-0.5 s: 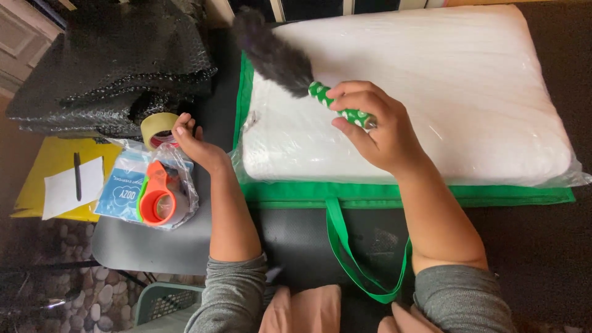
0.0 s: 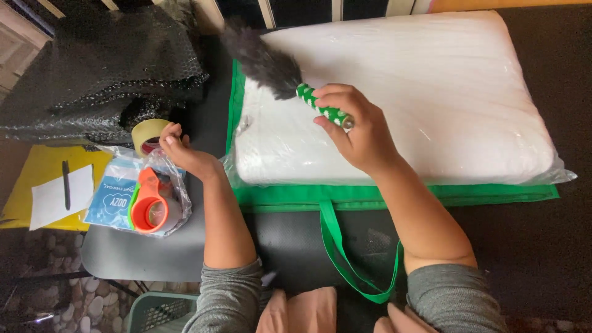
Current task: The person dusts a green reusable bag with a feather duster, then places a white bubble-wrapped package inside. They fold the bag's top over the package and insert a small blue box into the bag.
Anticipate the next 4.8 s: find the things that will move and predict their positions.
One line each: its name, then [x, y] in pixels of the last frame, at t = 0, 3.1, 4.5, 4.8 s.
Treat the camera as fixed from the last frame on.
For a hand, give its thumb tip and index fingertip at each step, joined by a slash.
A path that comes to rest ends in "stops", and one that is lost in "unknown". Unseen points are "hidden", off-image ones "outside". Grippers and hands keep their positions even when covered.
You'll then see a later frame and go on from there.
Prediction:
black feather duster with green handle: [285, 81] outside [395, 175] [416, 166]
left hand: [167, 138]/[176, 129] [221, 115]/[234, 107] [229, 117]/[240, 111] [230, 117]/[240, 112]
right hand: [317, 118]/[320, 104] [431, 306]/[437, 298] [433, 275]/[444, 266] [453, 261]/[461, 249]

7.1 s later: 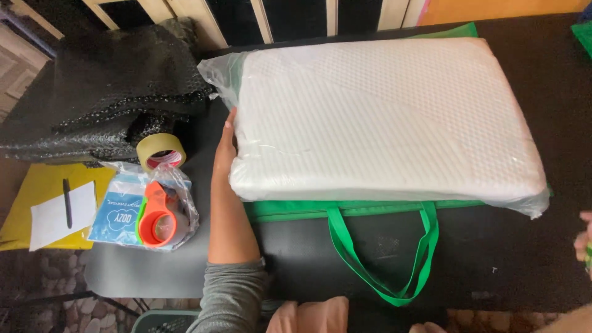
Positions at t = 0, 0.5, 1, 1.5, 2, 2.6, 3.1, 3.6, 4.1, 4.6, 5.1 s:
black feather duster with green handle: hidden [335, 71] [329, 101] [320, 142] [372, 136] [394, 134] [419, 69] [522, 54] [564, 80] [513, 96] [488, 163]
left hand: [230, 118]/[238, 107] [233, 123]/[236, 132] [224, 127]/[225, 120] [233, 129]/[235, 127] [234, 129]/[243, 133] [236, 126]/[246, 131] stops

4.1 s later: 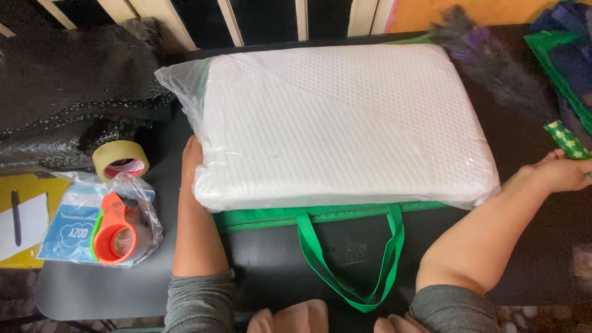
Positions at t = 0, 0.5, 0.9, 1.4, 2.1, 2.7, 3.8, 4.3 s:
black feather duster with green handle: [518, 93] [474, 107] [453, 171] [482, 54] [347, 58] [356, 60] [235, 116] [211, 123]
left hand: [206, 138]/[216, 141] [207, 138]/[216, 141] [205, 138]/[214, 140] [205, 135]/[214, 138] [187, 132]/[177, 116] [197, 137]/[203, 146] [148, 156]/[150, 148] [148, 154]/[155, 147]
right hand: outside [591, 167]/[575, 162] [580, 140]/[560, 150] [556, 97]/[544, 78] [386, 78]/[390, 69] [393, 75]/[395, 70] [293, 128]/[299, 115] [251, 155]/[259, 137]

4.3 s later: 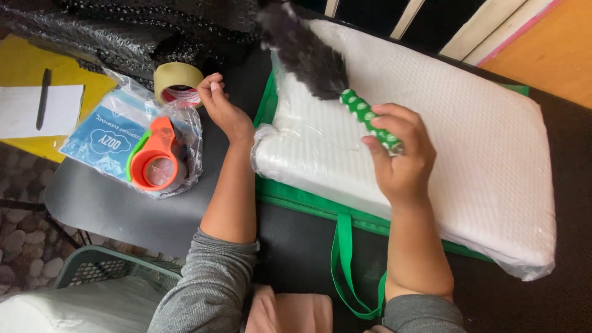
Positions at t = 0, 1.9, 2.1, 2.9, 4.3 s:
black feather duster with green handle: [333, 85] hidden hidden outside [355, 228]
left hand: [212, 85]/[220, 81] [269, 94]/[275, 86] [269, 93]/[277, 85] [265, 93]/[275, 86] [270, 92]/[281, 89]

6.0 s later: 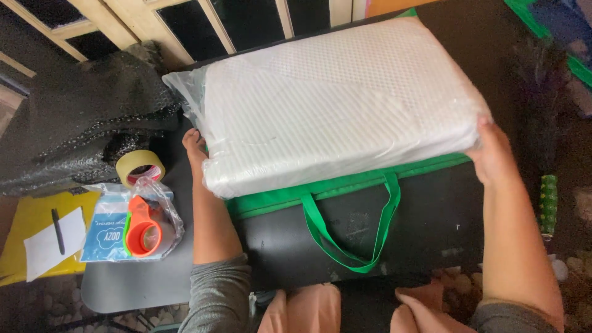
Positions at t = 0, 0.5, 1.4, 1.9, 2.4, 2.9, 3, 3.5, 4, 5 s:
white pillow wrapped in clear plastic: [338, 106] [344, 118] [350, 133] [365, 129] [410, 154] [512, 195] [516, 200] [521, 199] [527, 225] [442, 153]
green reusable bag with clear panel: [344, 184] [344, 184] [344, 184] [247, 126] [268, 123] [306, 121] [308, 118] [314, 119] [310, 118] [282, 118]
left hand: [197, 130]/[205, 129] [144, 164]/[159, 144] [241, 206]/[251, 200] [334, 253]/[328, 234] [325, 263]/[330, 248] [367, 200]/[382, 176] [373, 202]/[373, 185] [379, 205]/[366, 188] [287, 111]/[296, 124] [310, 225]/[306, 207]
right hand: [485, 116]/[471, 110] [548, 52]/outside [438, 194]/[417, 164] [422, 185]/[431, 195] [530, 210]/[531, 227] outside outside [456, 185]/[458, 193] [545, 265]/[582, 286] [373, 86]/[378, 66]

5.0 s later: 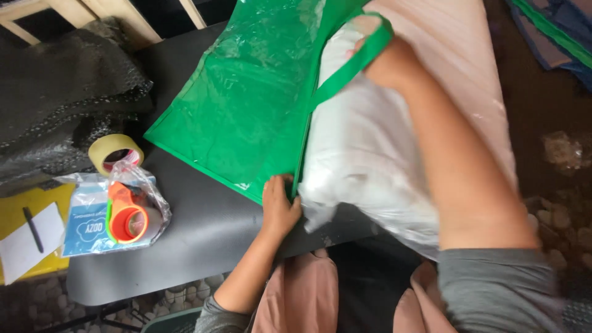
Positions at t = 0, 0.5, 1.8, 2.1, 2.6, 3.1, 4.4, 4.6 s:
white pillow wrapped in clear plastic: [416, 116] [403, 117] [386, 119] [386, 120] [374, 109] [368, 109] [312, 73] [304, 82]
left hand: [295, 199]/[290, 182] [295, 201]/[290, 190] [277, 196]/[272, 205] [295, 195]/[290, 205] [279, 196]/[272, 196] [281, 189]/[276, 192] [275, 179]/[269, 189] [274, 186]/[269, 191]
right hand: [347, 53]/[351, 33] [334, 114]/[342, 102] [301, 224]/[300, 189] [295, 213]/[292, 182] [286, 220]/[285, 193] [427, 252]/[421, 232] [275, 160]/[282, 159] [307, 162]/[307, 153]

